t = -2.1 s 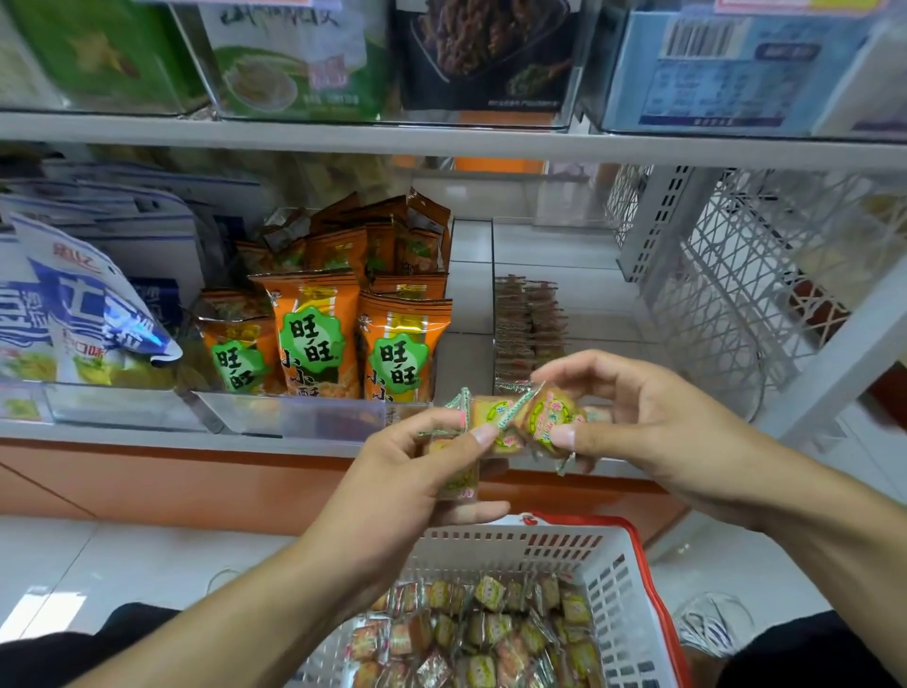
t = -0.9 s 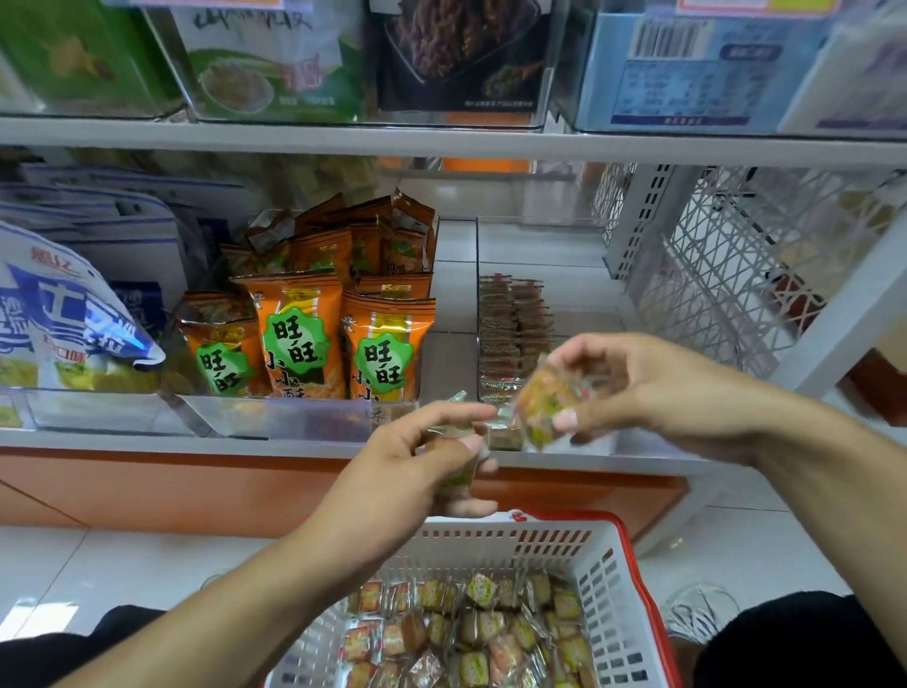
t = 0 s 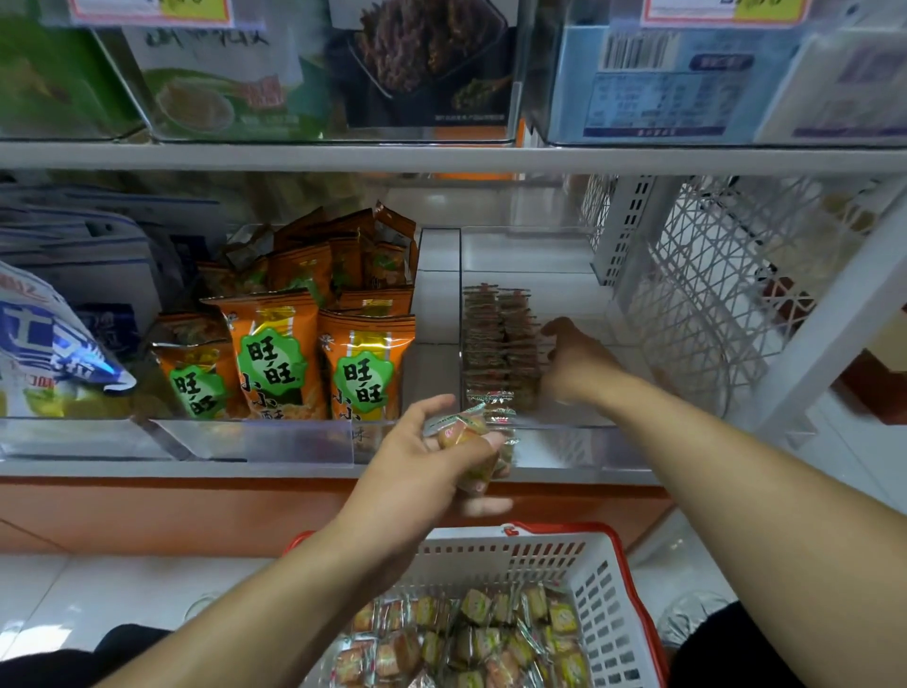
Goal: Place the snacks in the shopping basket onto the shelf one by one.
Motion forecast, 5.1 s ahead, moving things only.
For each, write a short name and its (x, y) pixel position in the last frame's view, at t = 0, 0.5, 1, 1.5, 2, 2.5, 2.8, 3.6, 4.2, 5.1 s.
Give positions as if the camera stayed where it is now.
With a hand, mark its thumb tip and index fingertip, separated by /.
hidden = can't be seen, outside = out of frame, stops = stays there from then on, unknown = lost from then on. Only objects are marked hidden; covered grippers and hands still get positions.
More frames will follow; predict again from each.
small wrapped snack with yellow label: (469, 444) (478, 436) (502, 424) (510, 421) (540, 377) (532, 397) (529, 403) stops
left hand: (502, 440)/(463, 392) (458, 385)/(476, 391) (464, 401)/(480, 413) (508, 437)/(474, 403) (488, 419)/(464, 372) (506, 433)/(477, 365) (502, 441)/(480, 369) outside outside outside
right hand: (536, 380)/(544, 336) (468, 454)/(477, 415) (511, 454)/(497, 399) (524, 451)/(508, 408) (549, 390)/(546, 362) (530, 411)/(537, 376) (544, 422)/(543, 389) outside outside outside

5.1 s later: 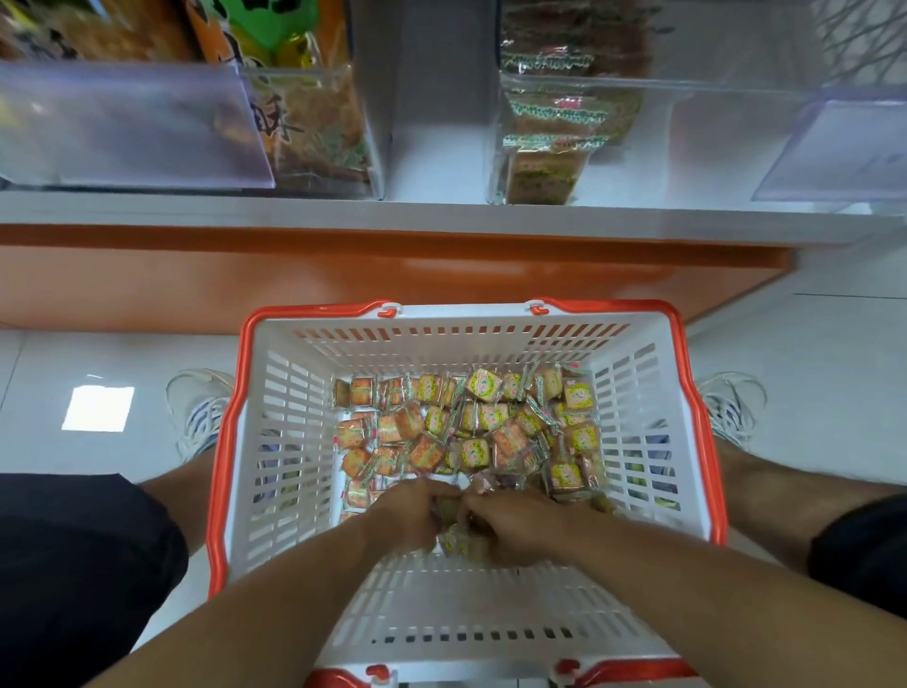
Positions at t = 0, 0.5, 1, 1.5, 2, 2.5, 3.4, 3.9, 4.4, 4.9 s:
small wrapped snack with yellow label: (479, 536) (484, 487) outside outside hidden (681, 43) outside (676, 13) (642, 138) (637, 144)
small wrapped snack with yellow label: hidden (439, 456) (390, 304) (392, 105) outside outside (464, 78) (487, 124) (489, 119) (503, 112)
left hand: (431, 520)/(462, 499) (414, 462)/(441, 466) (576, 201)/(584, 190) unknown
right hand: (490, 536)/(469, 521) (501, 499)/(464, 474) (663, 7)/outside outside outside (661, 97)/(673, 45) outside (660, 27)/outside (660, 95)/(675, 103) (604, 106)/(690, 94)

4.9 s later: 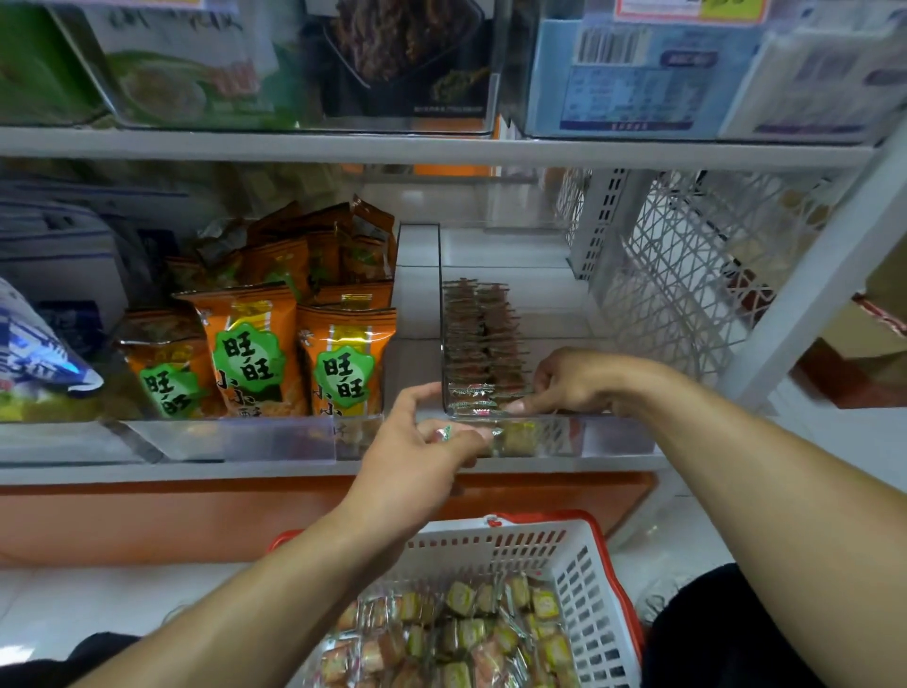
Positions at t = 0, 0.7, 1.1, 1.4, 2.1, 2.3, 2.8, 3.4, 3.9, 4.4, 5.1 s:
small wrapped snack with yellow label: (446, 434) (425, 466) (431, 461) (487, 397) (488, 371) (508, 360) (533, 314) (522, 302) stops
left hand: (490, 426)/(448, 379) (406, 387)/(435, 396) (423, 354)/(480, 392) (474, 388)/(461, 375) (465, 355)/(465, 361) (479, 339)/(472, 341) (539, 441)/(534, 363) (537, 443)/(533, 382) (532, 439)/(530, 391) (536, 445)/(529, 394) (539, 451)/(537, 373)
right hand: (502, 410)/(542, 403) (493, 368)/(533, 364) (429, 503)/(425, 432) (457, 432)/(458, 392) (500, 392)/(478, 339) (500, 389)/(502, 362) (529, 316)/(537, 317) (520, 297)/(542, 275) (535, 291)/(535, 284) (524, 300)/(524, 283) (550, 300)/(533, 276)

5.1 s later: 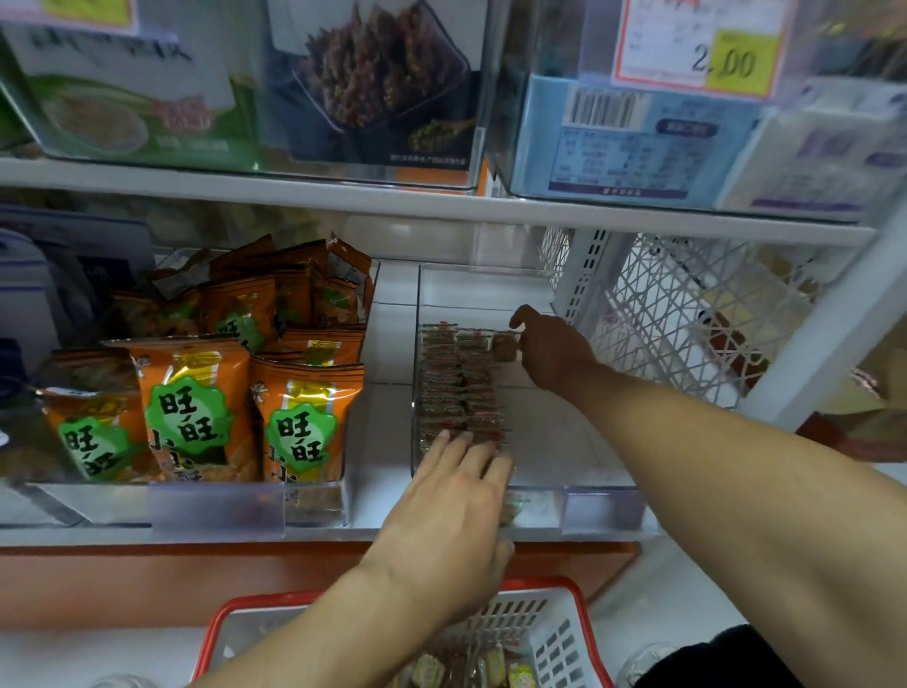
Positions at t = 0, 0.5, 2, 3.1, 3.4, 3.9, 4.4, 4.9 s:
small wrapped snack with yellow label: hidden hidden outside (448, 560) (484, 545) (512, 478) (432, 518) (479, 479)
small wrapped snack with yellow label: hidden hidden outside (378, 641) (382, 624) (379, 614) (376, 574) (390, 571)
small wrapped snack with yellow label: hidden hidden hidden (367, 554) (393, 540) (401, 546) (374, 505) (419, 502)
left hand: (516, 525)/(516, 435) outside outside (420, 619)/(427, 544) (425, 611)/(428, 530) (413, 584)/(432, 539) (413, 524)/(451, 505) (420, 521)/(443, 490)
right hand: (532, 351)/(516, 324) (447, 541)/(437, 557) outside (401, 612)/(404, 538) (431, 577)/(437, 516) (456, 542)/(458, 461) (443, 541)/(410, 459) (472, 513)/(469, 455)

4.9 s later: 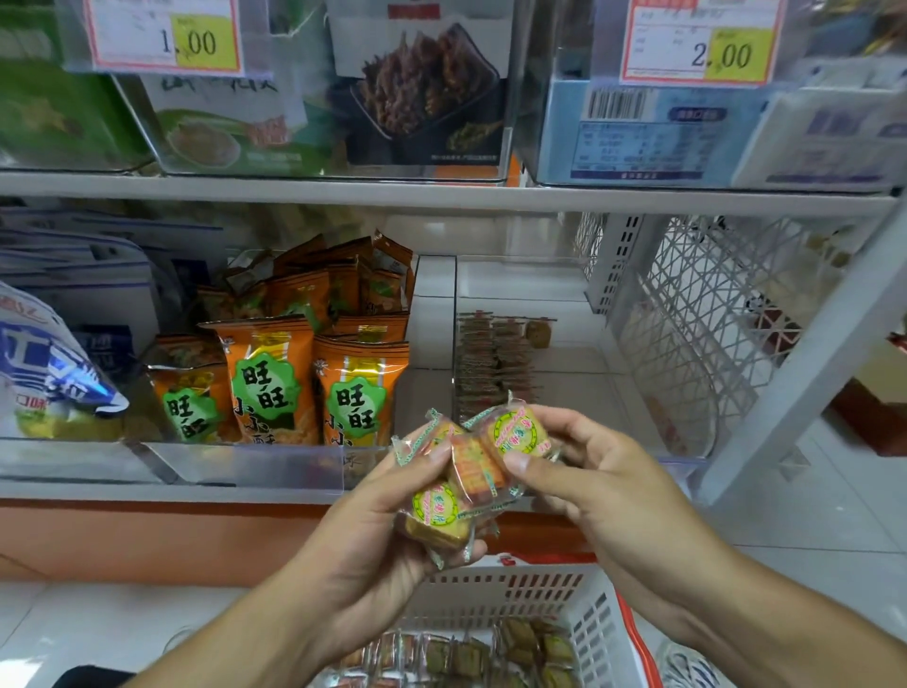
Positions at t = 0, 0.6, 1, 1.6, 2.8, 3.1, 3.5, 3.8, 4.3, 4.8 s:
small wrapped snack with yellow label: (513, 436) (514, 458) (500, 463) (503, 493) (505, 472) (494, 455) (495, 430) (567, 352) (543, 338) (544, 348)
small wrapped snack with yellow label: (437, 514) (432, 499) (416, 502) (427, 521) (428, 505) (435, 498) (450, 486) (503, 441) (530, 430) (526, 436)
small wrapped snack with yellow label: (461, 457) (448, 443) (430, 445) (450, 458) (429, 435) (431, 428) (408, 425) (457, 394) (489, 387) (487, 389)
left hand: (462, 468)/(482, 450) (446, 448)/(481, 449) (441, 464)/(448, 436) (466, 470)/(468, 439) (446, 450)/(446, 409) (424, 411)/(462, 415) (457, 410)/(467, 393) (501, 368)/(506, 349) (530, 364)/(537, 363) (524, 369)/(533, 370)
right hand: (507, 463)/(504, 416) (522, 473)/(495, 419) (510, 486)/(482, 437) (495, 509)/(483, 446) (512, 492)/(486, 449) (496, 464)/(466, 452) (495, 446)/(469, 409) (550, 364)/(560, 330) (534, 359)/(545, 324) (537, 350)/(567, 318)

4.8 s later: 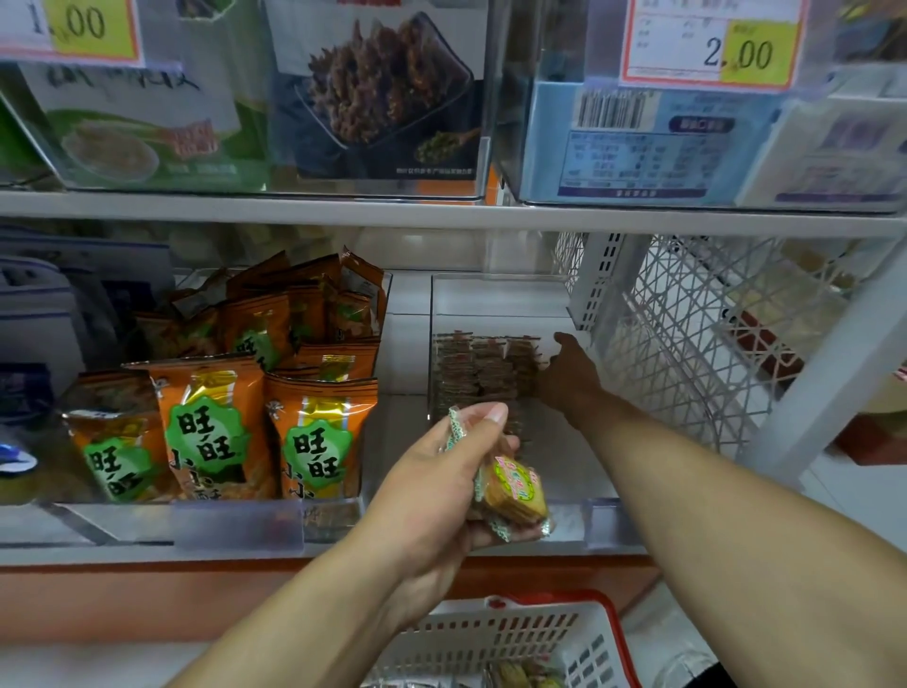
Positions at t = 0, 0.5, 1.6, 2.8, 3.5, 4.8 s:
small wrapped snack with yellow label: (513, 489) (454, 486) (456, 488) (559, 391) (536, 395) hidden
small wrapped snack with yellow label: (468, 434) (420, 437) (378, 520) (448, 500) (467, 495) (500, 444)
small wrapped snack with yellow label: hidden hidden hidden hidden (487, 534) (439, 515)
left hand: (509, 411)/(519, 409) (431, 404)/(460, 391) (483, 542)/(431, 443) (507, 512)/(472, 424) (513, 496)/(503, 452) (444, 492)/(473, 471)
right hand: (520, 373)/(551, 338) (481, 337)/(481, 341) (453, 539)/(458, 483) (546, 414)/(537, 387) (540, 396)/(552, 362) (509, 438)/(483, 429)

